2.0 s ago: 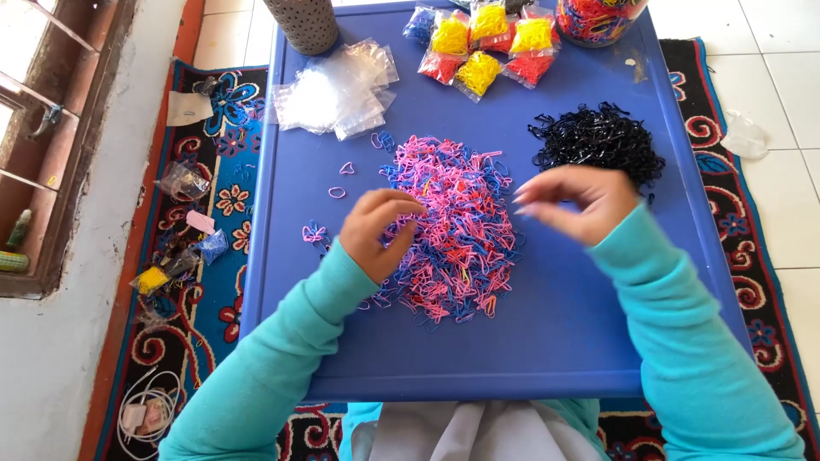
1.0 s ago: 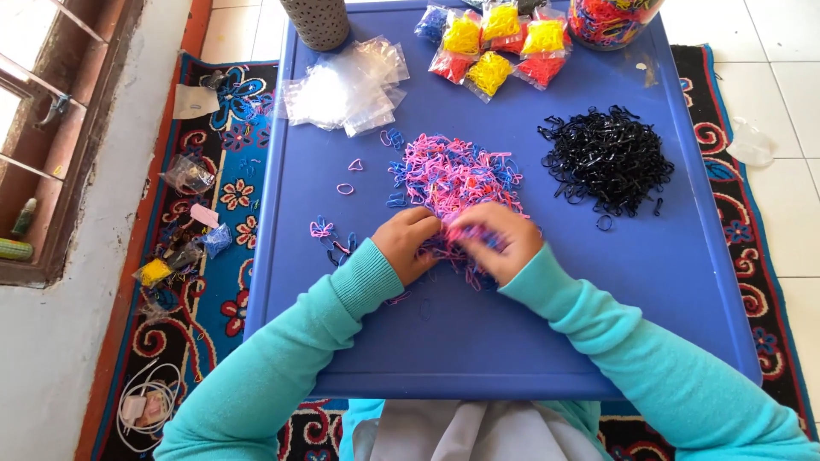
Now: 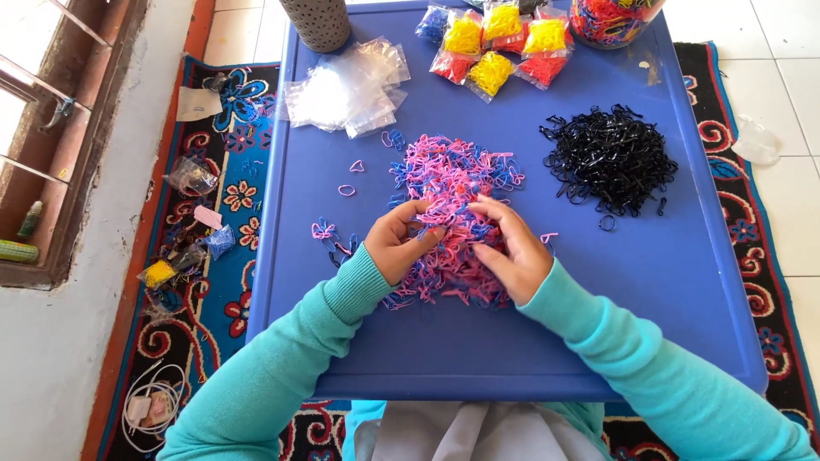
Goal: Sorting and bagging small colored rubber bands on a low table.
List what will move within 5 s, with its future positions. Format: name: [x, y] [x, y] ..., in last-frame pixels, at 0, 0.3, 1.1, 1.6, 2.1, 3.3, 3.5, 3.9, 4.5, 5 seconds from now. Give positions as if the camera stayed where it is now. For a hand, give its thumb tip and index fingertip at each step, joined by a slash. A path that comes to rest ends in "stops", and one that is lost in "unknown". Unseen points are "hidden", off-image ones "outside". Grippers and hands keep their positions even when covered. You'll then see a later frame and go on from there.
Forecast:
left hand: [440, 231]/[438, 214] [454, 239]/[449, 227] [431, 238]/[449, 222] [467, 260]/[469, 251] [469, 258]/[466, 254] [474, 249]/[467, 246] [472, 247]/[466, 244] [471, 245]/[465, 244] [447, 249]/[468, 249] [467, 249]/[465, 244]
right hand: [473, 247]/[470, 208] [465, 249]/[467, 227] [509, 215]/[498, 213] [535, 213]/[528, 212] [468, 270]/[462, 260] [513, 234]/[503, 229] [486, 257]/[480, 244] [484, 253]/[482, 237] [534, 199]/[530, 202] [514, 227]/[504, 221]

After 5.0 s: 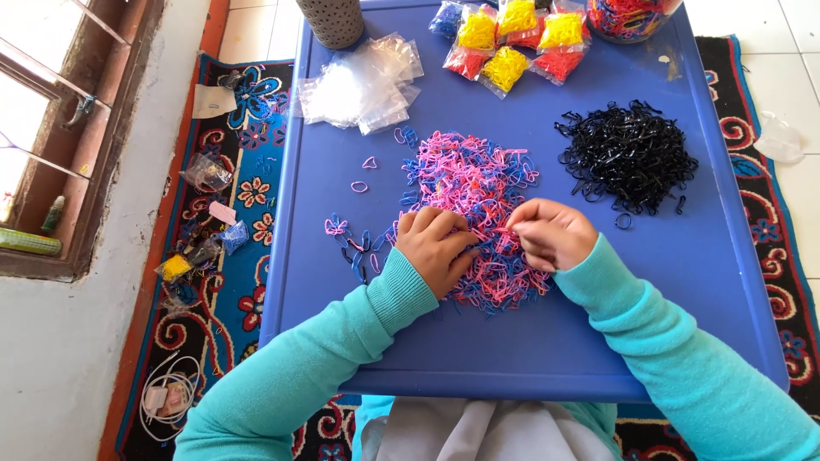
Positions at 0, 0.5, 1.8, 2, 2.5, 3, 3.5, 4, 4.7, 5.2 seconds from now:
small bunch of black rubber bands: hidden hidden hidden hidden hidden [530, 226] [537, 241] [543, 232] [553, 217] [554, 229]
left hand: [475, 248]/[473, 242] [479, 245]/[474, 239] [477, 261]/[472, 231] [479, 259]/[473, 232] [469, 243]/[479, 221] [469, 286]/[455, 259] [468, 249]/[466, 242] [473, 258]/[477, 249] [445, 285]/[436, 256] [455, 260]/[454, 253]
right hand: [523, 225]/[513, 220] [499, 250]/[494, 243] [481, 260]/[476, 248] [486, 256]/[487, 246] [502, 234]/[499, 232] [538, 214]/[537, 204] [528, 224]/[531, 210] [478, 265]/[476, 246] [566, 205]/[568, 216] [556, 242]/[562, 223]

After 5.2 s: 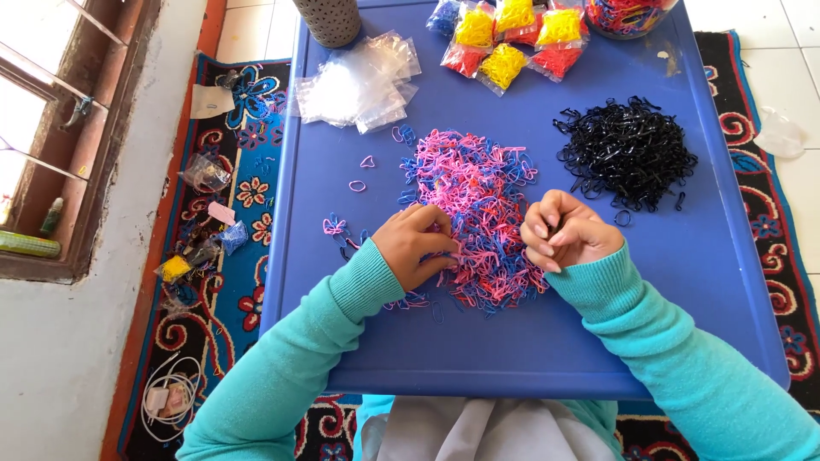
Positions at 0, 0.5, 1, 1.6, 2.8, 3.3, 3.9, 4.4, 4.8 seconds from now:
small bunch of black rubber bands: [553, 227] hidden hidden hidden [544, 231] [544, 240] [514, 251] stops
small tangle of pink, blue and black rubber bands: [342, 234] [342, 234] [342, 234] [342, 234] [342, 234] [388, 247] [465, 253] [467, 254] [467, 247]
left hand: [454, 258]/[453, 252] [469, 257]/[468, 235] [463, 245]/[466, 214] [469, 270]/[467, 266] [374, 251]/[358, 200] [395, 268]/[393, 256] [461, 260]/[459, 247] [465, 246]/[461, 232] [465, 242]/[458, 227]
right hand: [556, 239]/[561, 221] [516, 240]/[522, 239] [506, 247]/[513, 238] [508, 247]/[505, 244] [549, 206]/[540, 208] [534, 214]/[526, 215] [480, 266]/[477, 252] [476, 255]/[478, 249] [477, 246]/[476, 245]

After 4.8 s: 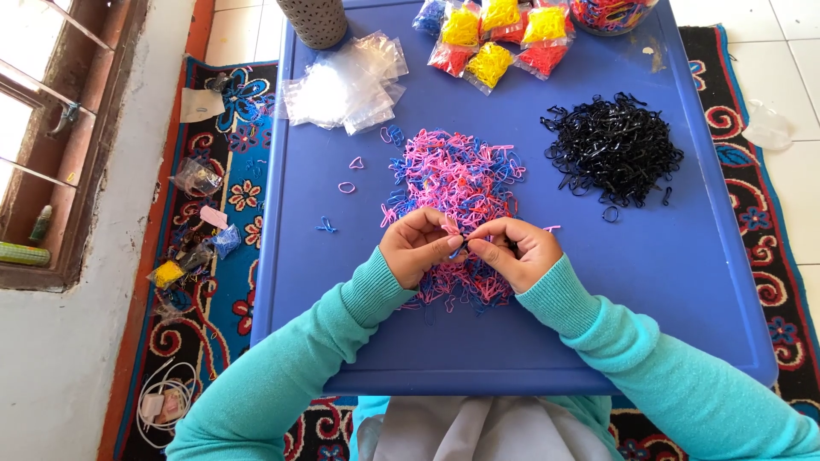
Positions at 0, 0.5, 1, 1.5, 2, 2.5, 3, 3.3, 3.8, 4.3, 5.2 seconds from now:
small bunch of black rubber bands: [509, 245] [517, 246] [517, 245] [516, 245] [551, 209] [587, 173] [623, 136] hidden hidden hidden hidden
left hand: [459, 239]/[452, 224] [456, 238]/[449, 225] [459, 242]/[452, 226] [462, 248]/[456, 230] [460, 244]/[453, 227] [461, 249]/[451, 257] [490, 272]/[505, 259] [501, 270]/[506, 253] [499, 255]/[496, 255] [491, 250]/[489, 246] [460, 239]/[469, 230]
right hand: [471, 243]/[470, 241] [512, 217]/[514, 224] [497, 226]/[494, 223] [479, 254]/[473, 238] [479, 238]/[479, 235] [504, 225]/[499, 219] [610, 140]/[609, 123] [636, 156]/[599, 110] [548, 218]/[527, 206] [503, 244]/[501, 244] [555, 181]/[556, 179]

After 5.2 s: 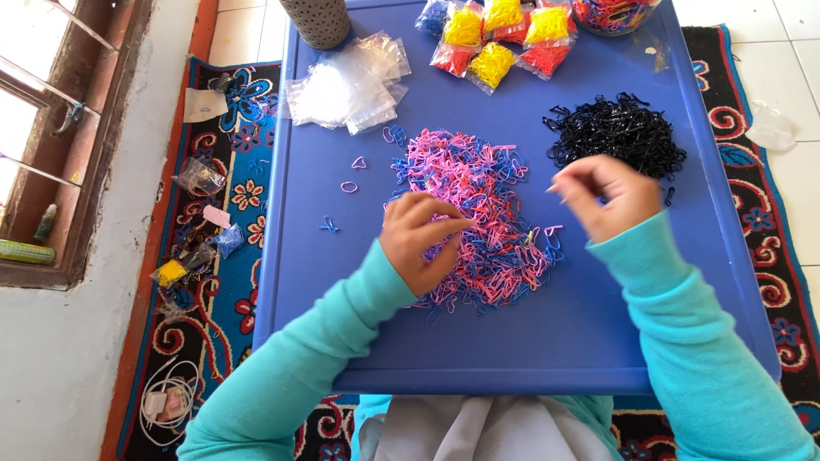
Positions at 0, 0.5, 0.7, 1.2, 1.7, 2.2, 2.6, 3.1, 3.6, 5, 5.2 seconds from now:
pile of pink and blue rubber bands: [468, 218] [468, 218] [456, 208] [457, 206] [457, 206] [461, 213] [461, 213] [456, 208] stops
left hand: [461, 239]/[470, 230] [419, 290]/[424, 252] [449, 297]/[445, 266] [455, 263]/[453, 260] [456, 258]/[451, 244] [464, 263]/[455, 251] [434, 225]/[438, 219] [437, 271]/[437, 221] [408, 216]/[411, 206] [448, 243]/[444, 240] [451, 239]/[449, 234]
right hand: [556, 181]/[556, 179] [559, 188]/[536, 169] [498, 252]/[472, 236] [456, 278]/[462, 261] [474, 260]/[467, 256] [469, 258]/[469, 254] [536, 196]/[537, 191] [452, 288]/[445, 250] [504, 225]/[501, 209] [468, 255]/[461, 232] [477, 243]/[470, 234]

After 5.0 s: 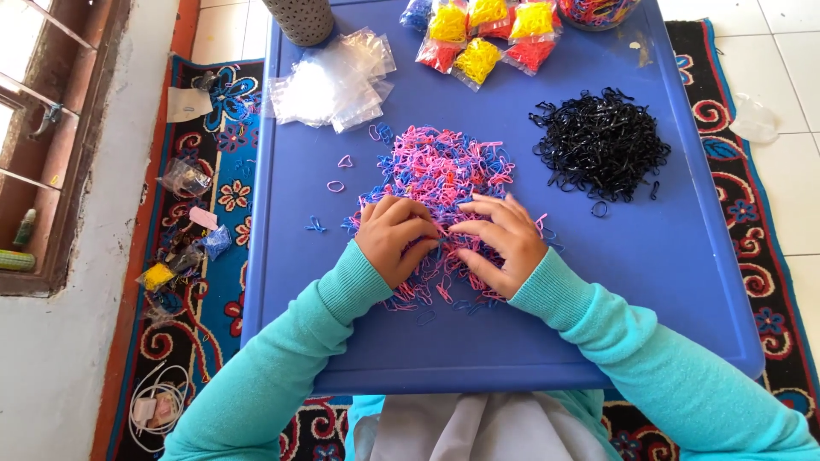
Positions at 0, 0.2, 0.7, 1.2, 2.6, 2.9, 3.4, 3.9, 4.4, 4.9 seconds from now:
left hand: [439, 241]/[436, 238] [442, 237]/[440, 232] [447, 239]/[445, 236] [434, 228]/[443, 217] [437, 234]/[434, 235] [444, 237]/[442, 237] [443, 233]/[442, 231] [447, 241]/[447, 237] [432, 232]/[430, 228] [465, 245]/[459, 227]
right hand: [460, 252]/[452, 230] [468, 241]/[461, 232] [463, 245]/[459, 234] [479, 234]/[468, 231] [481, 233]/[481, 230] [477, 236]/[475, 232] [477, 237]/[471, 235] [463, 240]/[462, 229] [475, 232]/[480, 228] [481, 225]/[490, 223]

